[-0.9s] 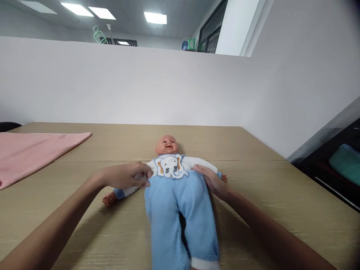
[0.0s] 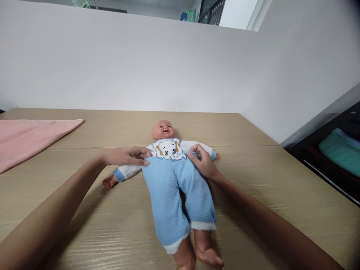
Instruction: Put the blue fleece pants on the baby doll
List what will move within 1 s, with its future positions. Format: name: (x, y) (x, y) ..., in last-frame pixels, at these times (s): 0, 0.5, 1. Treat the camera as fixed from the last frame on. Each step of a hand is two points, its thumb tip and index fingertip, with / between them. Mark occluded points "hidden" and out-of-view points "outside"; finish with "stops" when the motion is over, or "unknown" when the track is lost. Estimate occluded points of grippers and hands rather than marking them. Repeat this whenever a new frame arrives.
left hand: (150, 164)/(147, 164) (150, 162)/(146, 163) (191, 159)/(192, 146)
right hand: (188, 152)/(192, 154) (200, 156)/(201, 152) (210, 162)/(211, 151)

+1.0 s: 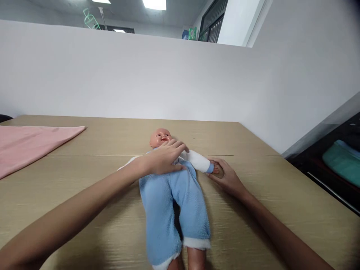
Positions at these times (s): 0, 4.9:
blue fleece pants: (172, 206) (114, 179)
right hand: (207, 173)/(209, 161) (145, 168)/(145, 171)

